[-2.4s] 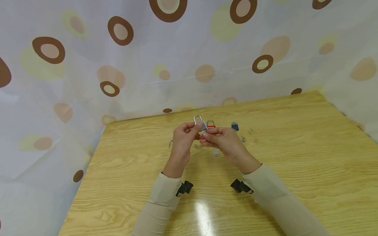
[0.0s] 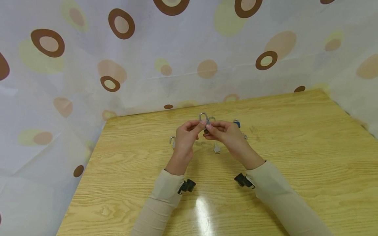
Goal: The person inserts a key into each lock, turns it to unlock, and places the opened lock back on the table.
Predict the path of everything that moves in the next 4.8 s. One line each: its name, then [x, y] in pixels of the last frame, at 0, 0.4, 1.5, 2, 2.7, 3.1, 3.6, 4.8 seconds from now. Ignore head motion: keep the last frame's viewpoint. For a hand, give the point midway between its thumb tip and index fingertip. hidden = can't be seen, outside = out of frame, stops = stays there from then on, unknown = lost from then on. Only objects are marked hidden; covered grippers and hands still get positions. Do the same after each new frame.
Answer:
silver padlock: [206, 123] [204, 126] [202, 130] [201, 131] [198, 134] [197, 133] [193, 137] [189, 144]
small silver key: [206, 132] [206, 134] [204, 139] [203, 140] [200, 142] [198, 140] [193, 143] [190, 150]
left hand: [208, 122] [205, 120] [201, 119] [204, 118] [203, 120] [203, 119] [201, 125] [198, 133]
right hand: [210, 126] [209, 127] [208, 132] [206, 133] [204, 135] [201, 134] [197, 139] [195, 145]

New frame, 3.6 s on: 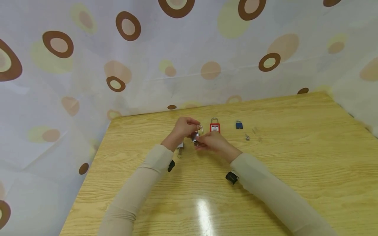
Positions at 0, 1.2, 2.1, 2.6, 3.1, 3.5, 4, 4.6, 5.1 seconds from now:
silver padlock: [196, 136] [191, 143] stops
left hand: [204, 125] [200, 133] [202, 131] [201, 132] [198, 133] [198, 131] [200, 130] [201, 121] [199, 118]
right hand: [200, 139] [197, 145] [199, 144] [200, 145] [200, 145] [200, 144] [202, 142] [227, 136] [226, 146]

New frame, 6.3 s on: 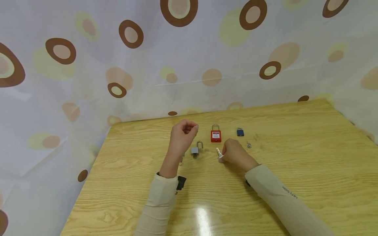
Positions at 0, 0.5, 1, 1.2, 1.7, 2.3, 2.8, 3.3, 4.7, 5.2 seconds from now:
red padlock: [216, 136] [216, 136] [216, 136] [216, 136] [217, 136] [220, 136] [220, 136] [218, 133] [215, 122] [212, 120]
long silver key: [220, 155] [220, 147] [228, 130] [230, 128] [233, 129] [232, 131] [233, 128] [231, 129] [228, 127] [223, 132]
left hand: [202, 127] [204, 128] [213, 132] [215, 132] [221, 135] [223, 134] [224, 133] [221, 129] [218, 120] [214, 118]
right hand: [224, 157] [224, 149] [230, 135] [231, 132] [234, 133] [234, 136] [234, 133] [234, 133] [231, 133] [226, 138]

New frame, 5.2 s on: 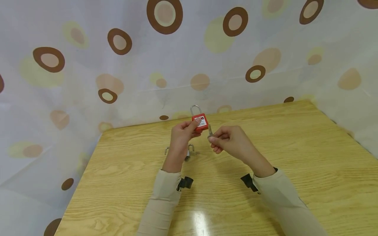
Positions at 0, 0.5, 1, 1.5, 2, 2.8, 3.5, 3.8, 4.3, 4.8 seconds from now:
long silver key: [210, 133] [205, 139] [207, 138] [207, 138] [207, 139] [207, 137] stops

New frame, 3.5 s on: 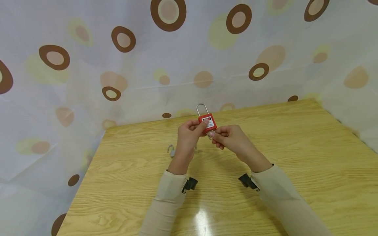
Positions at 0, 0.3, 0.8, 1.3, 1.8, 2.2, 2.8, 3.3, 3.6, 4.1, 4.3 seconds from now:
red padlock: [207, 123] [204, 121] [206, 122] [206, 121] [205, 121] [206, 122] [211, 127] [210, 132] stops
long silver key: [211, 134] [209, 132] [210, 132] [210, 132] [210, 131] [210, 133] [214, 139] [214, 145] stops
left hand: [210, 122] [206, 121] [208, 122] [208, 122] [207, 121] [207, 121] [213, 124] [206, 116] [207, 117] [206, 114] [205, 113]
right hand: [214, 136] [215, 130] [214, 136] [213, 135] [212, 135] [215, 130] [216, 127] [216, 132] stops

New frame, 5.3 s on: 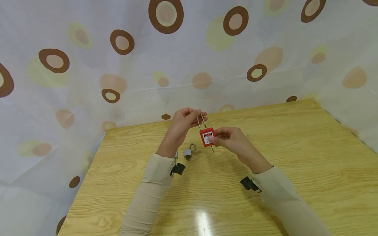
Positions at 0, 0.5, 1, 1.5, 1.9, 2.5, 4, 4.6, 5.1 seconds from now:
red padlock: [208, 136] [212, 134] [213, 136] [213, 144] [212, 147] stops
long silver key: [213, 149] [216, 148] [216, 149] [215, 156] stops
left hand: [205, 114] [203, 113] [205, 116] [206, 125] [206, 129] [206, 130] [206, 135] [206, 130] [211, 128]
right hand: [214, 136] [217, 133] [217, 132] [216, 139] [216, 142] [216, 143] [220, 136] [233, 123] [240, 125]

